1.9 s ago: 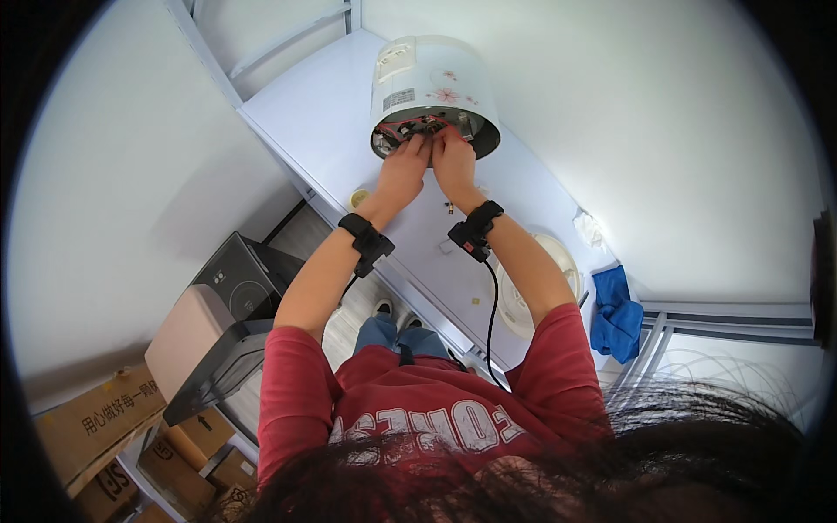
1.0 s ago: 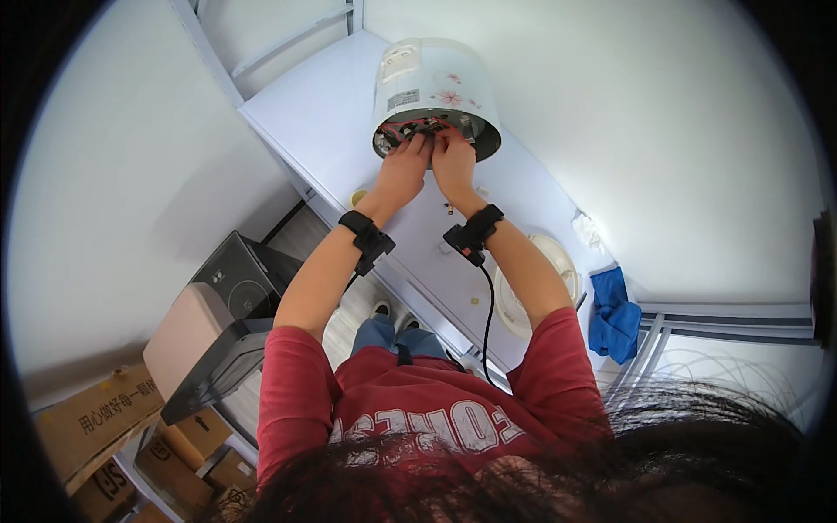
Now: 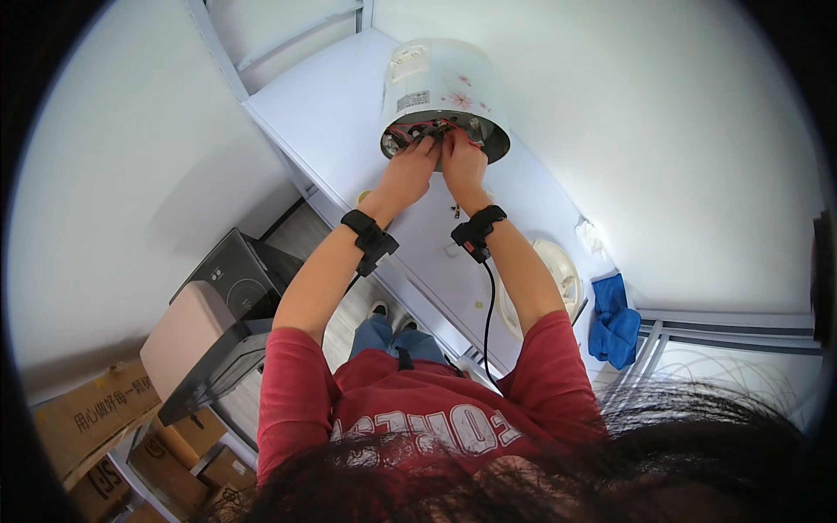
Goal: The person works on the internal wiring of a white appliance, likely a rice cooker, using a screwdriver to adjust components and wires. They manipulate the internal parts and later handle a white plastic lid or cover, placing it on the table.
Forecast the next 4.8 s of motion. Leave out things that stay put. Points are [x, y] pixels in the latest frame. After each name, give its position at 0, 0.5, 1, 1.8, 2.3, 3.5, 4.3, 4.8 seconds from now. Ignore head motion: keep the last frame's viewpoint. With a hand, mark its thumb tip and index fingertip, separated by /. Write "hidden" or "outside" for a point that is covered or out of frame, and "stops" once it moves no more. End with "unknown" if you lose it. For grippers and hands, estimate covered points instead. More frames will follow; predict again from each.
left hand: [417, 170]/[437, 144] [416, 170]/[436, 144] [418, 171]/[435, 147] [416, 155]/[420, 137] [413, 157]/[424, 137] [412, 158]/[424, 139] [410, 165]/[418, 142] [416, 154]/[418, 135]
right hand: [445, 138]/[449, 139] [444, 138]/[447, 139] [444, 137]/[445, 136] [449, 143]/[448, 138] [452, 132]/[454, 131] [451, 141]/[455, 134] [448, 134]/[447, 132] [448, 124]/[446, 119]

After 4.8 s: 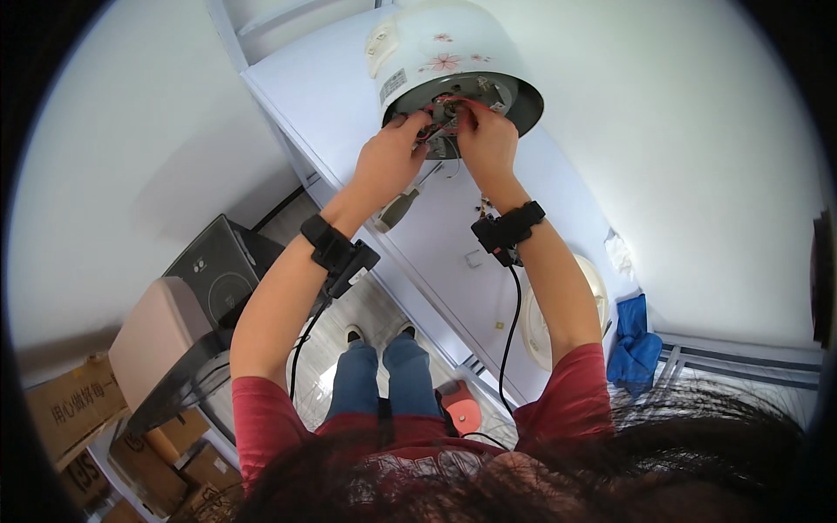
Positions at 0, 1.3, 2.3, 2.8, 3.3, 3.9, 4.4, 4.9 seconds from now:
white floral rice cooker: [454, 78] [451, 72] [448, 72] [447, 72] [446, 71] [441, 71] [436, 71] [434, 73]
left hand: [421, 148]/[425, 125] [410, 106]/[409, 59] unknown
right hand: [462, 112]/[460, 107] [458, 110]/[456, 102] [447, 107]/[450, 103] [448, 105]/[449, 104] [450, 105]/[448, 103] [445, 114]/[447, 101] [453, 127]/[460, 113] [440, 117]/[442, 108]

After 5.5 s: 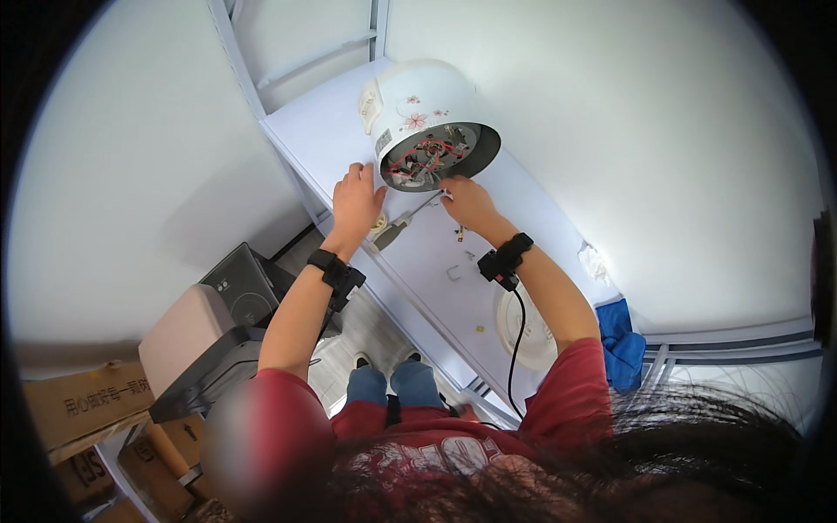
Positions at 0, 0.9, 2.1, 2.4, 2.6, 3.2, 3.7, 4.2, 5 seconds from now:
white floral rice cooker: [430, 126] [427, 127] [413, 126] stops
small pale yellow cup: [378, 224] [378, 224] [378, 224] [378, 224] [378, 224] [378, 224] [378, 224] [374, 221] [475, 224]
left hand: [381, 194]/[371, 166] [367, 163]/[366, 147] [361, 175]/[344, 148] [351, 173]/[344, 145] [346, 178]/[345, 144] [362, 181]/[342, 146] [364, 214]/[344, 179] [377, 225]/[367, 210] [469, 217]/[465, 201]
right hand: [444, 198]/[443, 192] [484, 149]/[494, 155] [440, 189]/[444, 185] [424, 191]/[433, 191] [424, 188]/[433, 188] [430, 196]/[438, 193] [426, 220]/[419, 206] [409, 237]/[402, 217] [461, 238]/[468, 200]

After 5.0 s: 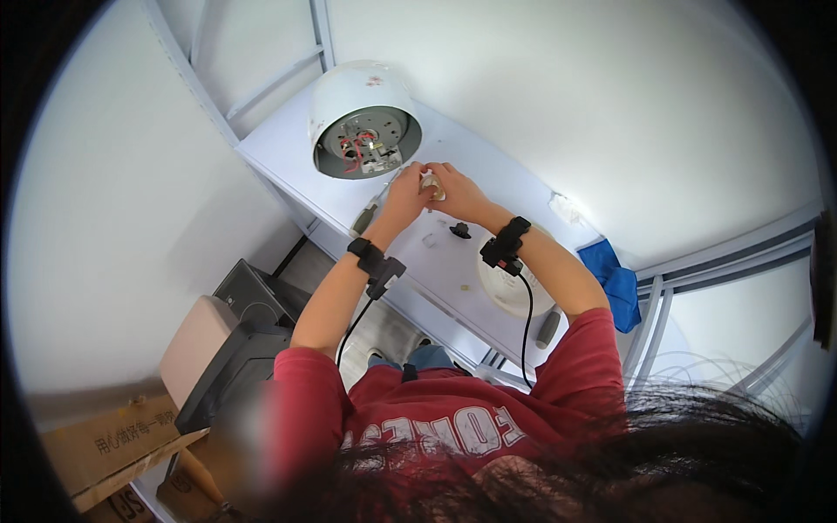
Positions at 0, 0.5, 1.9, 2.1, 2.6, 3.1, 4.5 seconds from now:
small pale yellow cup: [433, 187] [483, 199] [485, 197] [485, 197] [485, 197] [485, 197] hidden
black plastic power socket: [460, 230] [460, 234] [369, 182] [356, 169] [362, 173] [365, 173] [408, 139]
left hand: [431, 185]/[425, 172] [451, 237]/[455, 218] [366, 192]/[359, 182] [354, 180]/[347, 176] [355, 178]/[350, 173] [368, 183]/[358, 164] [331, 158]/[306, 136]
right hand: [428, 205]/[427, 170] [481, 211]/[482, 189] [378, 189]/[386, 189] [366, 178]/[372, 176] [375, 173]/[379, 177] [377, 175]/[374, 165] [417, 144]/[419, 138]

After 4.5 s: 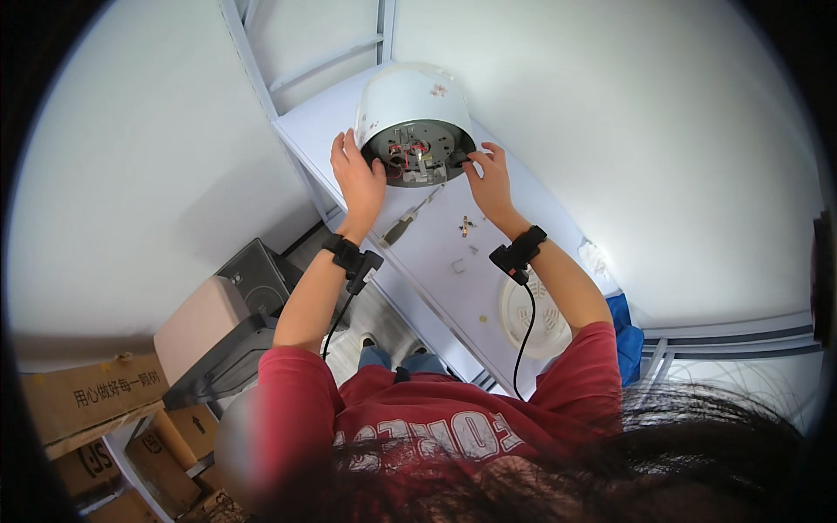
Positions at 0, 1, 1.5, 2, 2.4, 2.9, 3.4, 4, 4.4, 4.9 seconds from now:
white floral rice cooker: [413, 124] [433, 124] [446, 122] [443, 123] [436, 121] [417, 119] [394, 120] [386, 122] [396, 120] [397, 121]
black plastic power socket: [458, 158] [472, 159] [479, 162] [477, 161] [476, 161] [448, 170] [429, 172] [398, 201] [379, 215] [439, 228]
gray-handled screwdriver: [407, 220] [407, 220] [407, 220] [407, 220] [407, 220] [407, 220] [407, 220] [407, 220] [405, 230] [432, 255]
left hand: [373, 160]/[352, 132] [373, 178]/[377, 150] [387, 192]/[403, 152] [386, 193]/[396, 150] [379, 189]/[377, 150] [376, 165]/[371, 119] [350, 167]/[335, 137] [343, 167]/[328, 149] [345, 164]/[324, 140] [346, 158]/[339, 145]
right hand: [465, 164]/[468, 157] [475, 163]/[479, 160] [481, 168]/[486, 167] [480, 167]/[487, 166] [481, 164]/[486, 163] [455, 175]/[456, 170] [436, 175]/[436, 170] [405, 203]/[410, 200] [385, 214]/[388, 212] [445, 227]/[448, 225]

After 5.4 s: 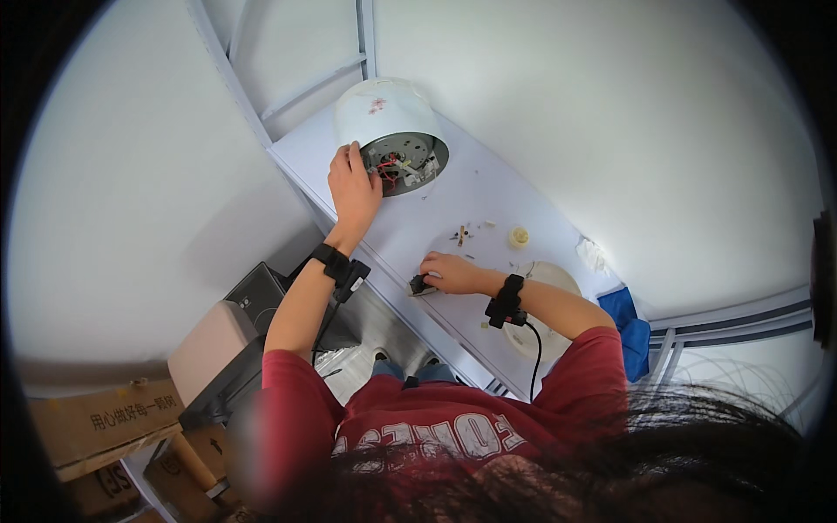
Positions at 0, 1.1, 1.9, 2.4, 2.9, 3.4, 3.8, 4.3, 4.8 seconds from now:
white floral rice cooker: [390, 137] [391, 137] [404, 150] [379, 145] [383, 146] [385, 148] [387, 149] [387, 151] [398, 165]
black plastic power socket: [420, 282] [465, 177] [470, 155] [445, 160] [449, 163] [451, 165] [457, 188] [452, 189] [455, 197]
gray-handled screwdriver: [432, 288] [473, 254] stops
left hand: [370, 171]/[357, 141] [385, 147]/[376, 111] [349, 186]/[339, 170] [332, 189]/[318, 174] [346, 187]/[339, 176] [336, 187]/[310, 175] [331, 179]/[329, 175] [324, 154]/[325, 135] [380, 145]/[387, 126]
right hand: [426, 281]/[425, 278] [470, 180]/[470, 184] [473, 158]/[466, 162] [449, 164]/[442, 169] [453, 165]/[445, 170] [461, 162]/[458, 171] [459, 178]/[466, 188] [453, 172]/[450, 179] [457, 178]/[453, 183]

